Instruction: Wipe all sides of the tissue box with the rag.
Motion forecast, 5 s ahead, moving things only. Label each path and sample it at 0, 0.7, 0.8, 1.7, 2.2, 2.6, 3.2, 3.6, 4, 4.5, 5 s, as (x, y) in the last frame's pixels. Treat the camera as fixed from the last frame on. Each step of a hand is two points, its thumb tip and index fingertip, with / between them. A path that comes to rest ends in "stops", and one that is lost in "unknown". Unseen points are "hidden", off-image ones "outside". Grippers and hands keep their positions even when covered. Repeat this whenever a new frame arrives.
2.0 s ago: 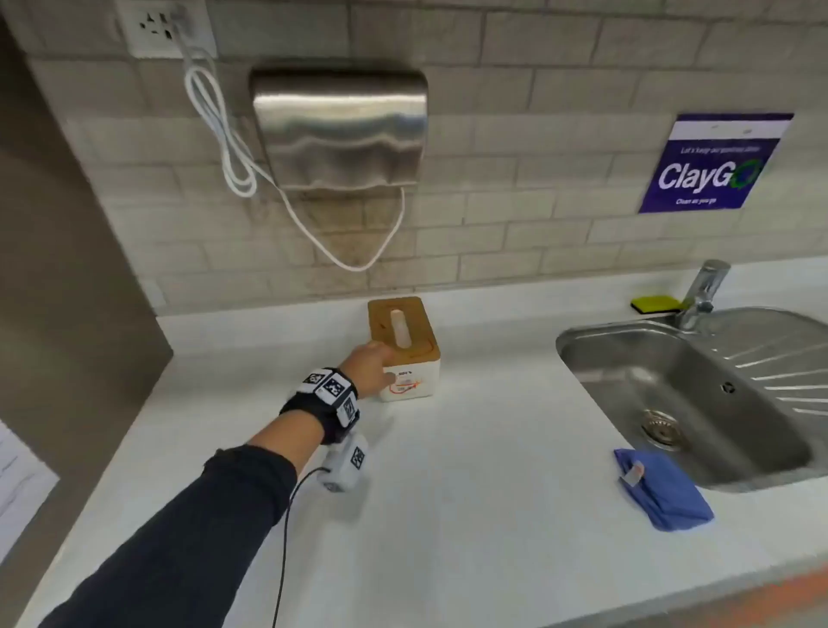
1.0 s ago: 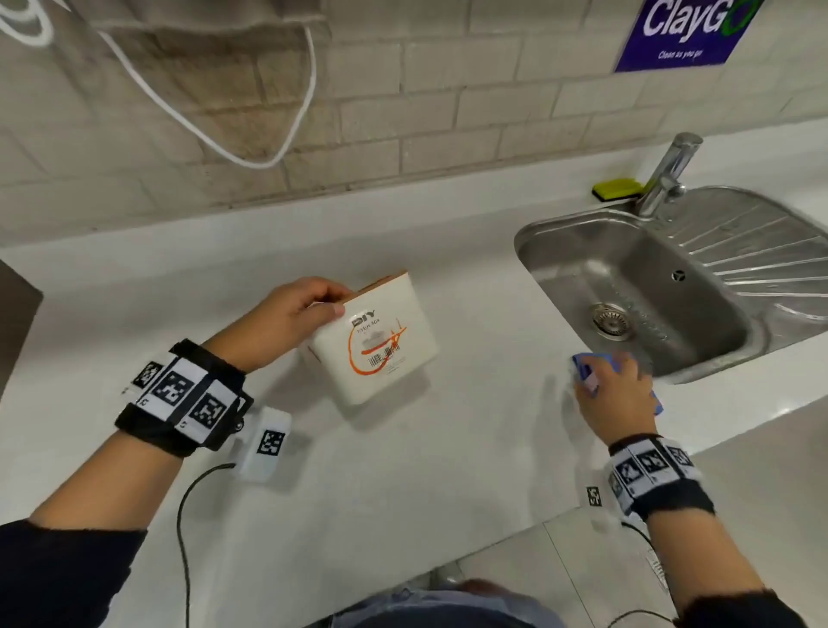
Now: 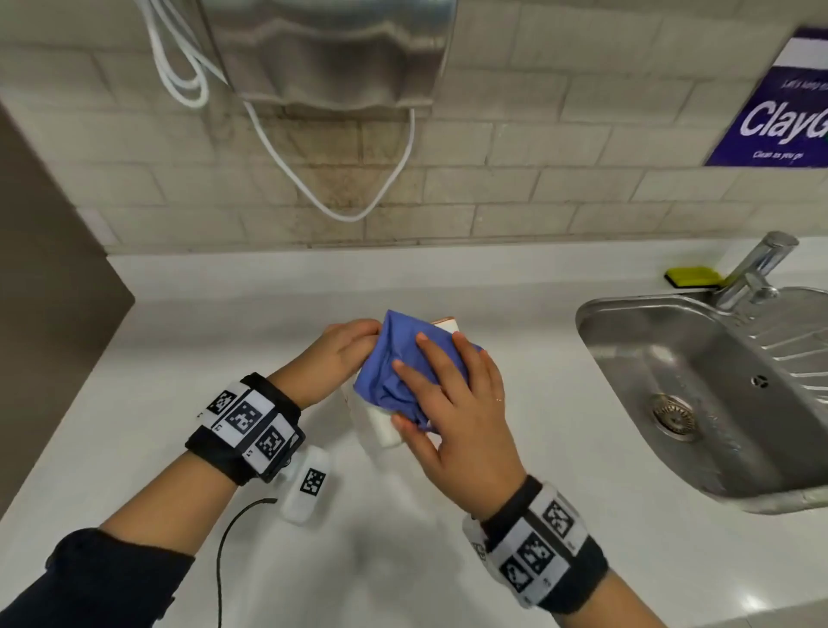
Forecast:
white tissue box with wooden lid: (395, 388) (406, 366) (404, 373) (425, 429) (364, 437) (356, 422) (358, 426) (358, 420) (354, 472) stops
blue rag: (409, 365) (387, 389) (402, 406) (471, 382) (487, 430) (327, 487) (390, 473) (457, 396) (347, 417) (377, 434) (431, 458)
left hand: (385, 334)/(402, 341) (382, 329)/(395, 342) (384, 334)/(397, 348) (408, 397)/(415, 385) (319, 533)/(326, 426) (380, 500)/(262, 429) (385, 519)/(277, 428) (385, 503)/(285, 401) (287, 556)/(292, 394) stops
right hand: (403, 410)/(400, 359) (395, 398)/(369, 387) (405, 410)/(384, 410) (493, 355)/(459, 346) (501, 407)/(480, 403) (330, 499)/(324, 484) (403, 483)/(383, 491) (469, 399)/(442, 398) (358, 409)/(332, 420) (370, 420)/(355, 439) (431, 457)/(411, 457)

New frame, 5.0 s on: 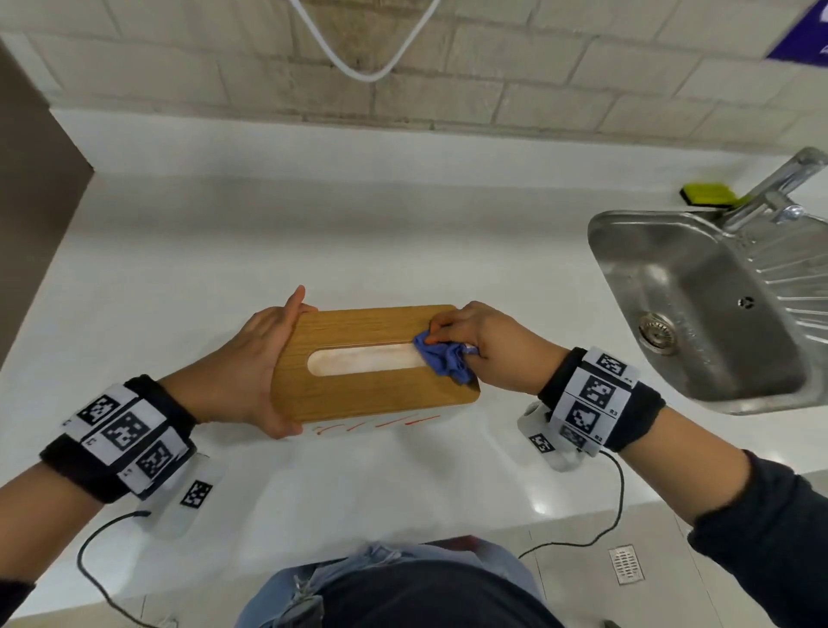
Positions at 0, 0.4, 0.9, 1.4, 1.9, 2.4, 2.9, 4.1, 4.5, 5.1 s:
white tissue box with wooden lid: (374, 366) (372, 367) (375, 370) (382, 347) (378, 341) (389, 331) (396, 338) (379, 323) (410, 325) (366, 315)
blue rag: (446, 356) (460, 399) (540, 394) (476, 318) (428, 304) (330, 366) (434, 391) (543, 379) (503, 278) (362, 300)
left hand: (305, 438)/(304, 282) (304, 439)/(303, 283) (310, 463)/(314, 308) (332, 340)/(337, 284) (321, 332)/(339, 288) (320, 318)/(325, 275) (330, 335)/(338, 278) (480, 362)/(448, 318) (365, 297)/(393, 266) (321, 266)/(352, 257)
right hand: (451, 354)/(429, 353) (475, 394)/(451, 400) (553, 370)/(525, 362) (504, 328)/(489, 286) (430, 329)/(439, 279) (354, 383)/(316, 350) (450, 393)/(432, 406) (555, 376)/(539, 351) (518, 281)/(523, 243) (400, 311)/(348, 275)

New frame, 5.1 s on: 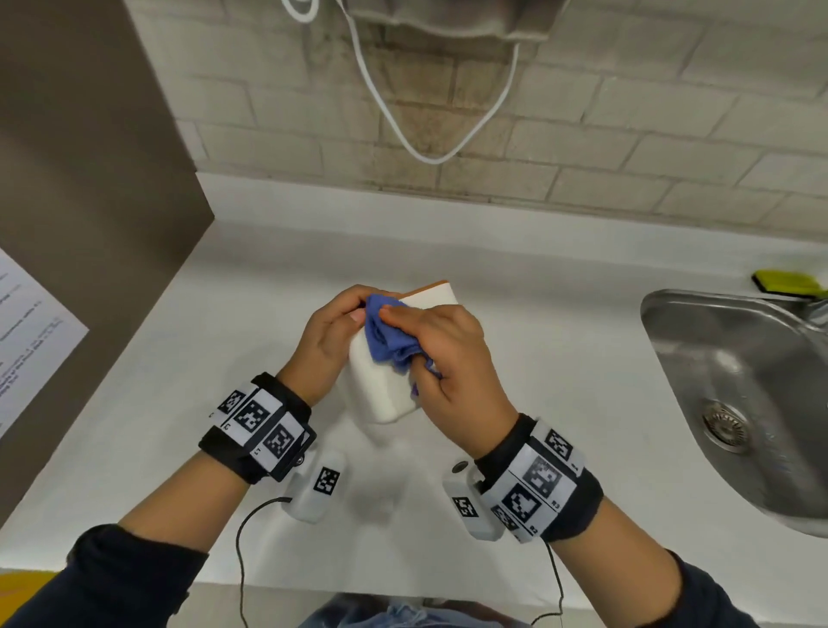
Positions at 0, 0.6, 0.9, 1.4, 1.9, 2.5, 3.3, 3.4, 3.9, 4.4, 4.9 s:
white tissue box with wooden lid: (399, 352) (426, 381) (424, 381) (397, 375) (344, 354) (395, 366) (380, 366) (381, 366) (385, 365) (387, 364) (379, 361)
blue rag: (395, 338) (513, 420) (505, 404) (538, 427) (484, 418) (383, 397) (471, 448) (509, 427) (544, 400) (486, 461) (489, 416)
left hand: (367, 306)/(394, 302) (413, 364)/(438, 341) (419, 373)/(444, 346) (398, 444)/(420, 410) (391, 422)/(360, 375) (340, 377)/(363, 350) (325, 365)/(351, 338) (327, 366)/(353, 340) (327, 367)/(353, 341) (328, 363)/(351, 337) (317, 364)/(344, 335)
right hand: (425, 352)/(386, 316) (528, 399)/(499, 410) (534, 384)/(494, 392) (565, 412)/(532, 416) (508, 404)/(480, 409) (405, 382)/(371, 375) (476, 411)/(448, 415) (525, 394)/(496, 387) (599, 341)/(581, 350) (478, 456)/(479, 442) (492, 397)/(486, 394)

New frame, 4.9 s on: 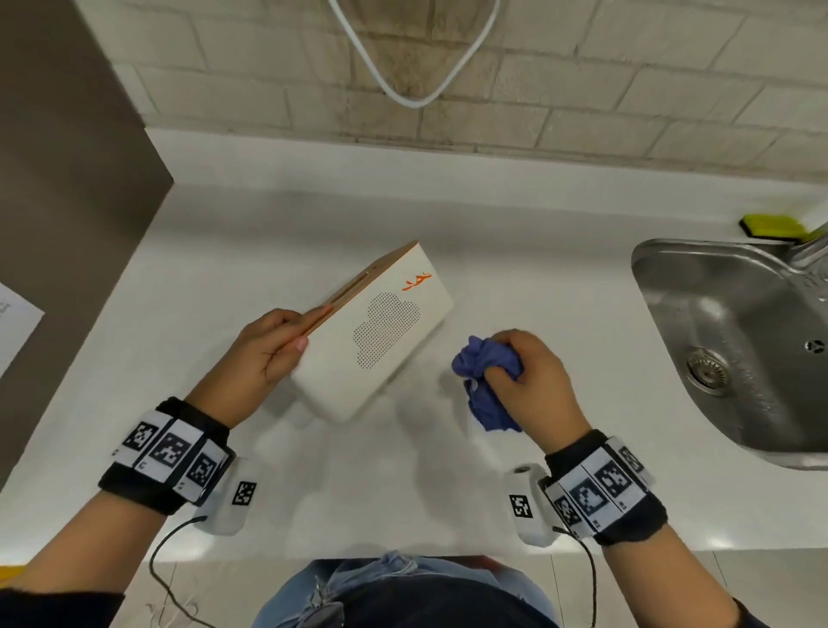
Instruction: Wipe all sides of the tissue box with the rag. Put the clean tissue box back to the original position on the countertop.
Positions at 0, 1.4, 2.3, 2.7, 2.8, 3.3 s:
white tissue box with wooden lid: (370, 330) (368, 330) (354, 337) (338, 310) (337, 308) (331, 308)
blue rag: (488, 379) (481, 293) (501, 358) (477, 405) (487, 410) (668, 435)
left hand: (304, 337)/(331, 305) (320, 365)/(341, 318) (305, 389)/(331, 366) (360, 358)/(352, 317) (396, 367)/(376, 314) (400, 354)/(376, 311)
right hand: (490, 360)/(484, 357) (481, 291)/(475, 273) (498, 332)/(492, 319) (478, 381)/(469, 374) (488, 387)/(479, 382) (664, 426)/(683, 409)

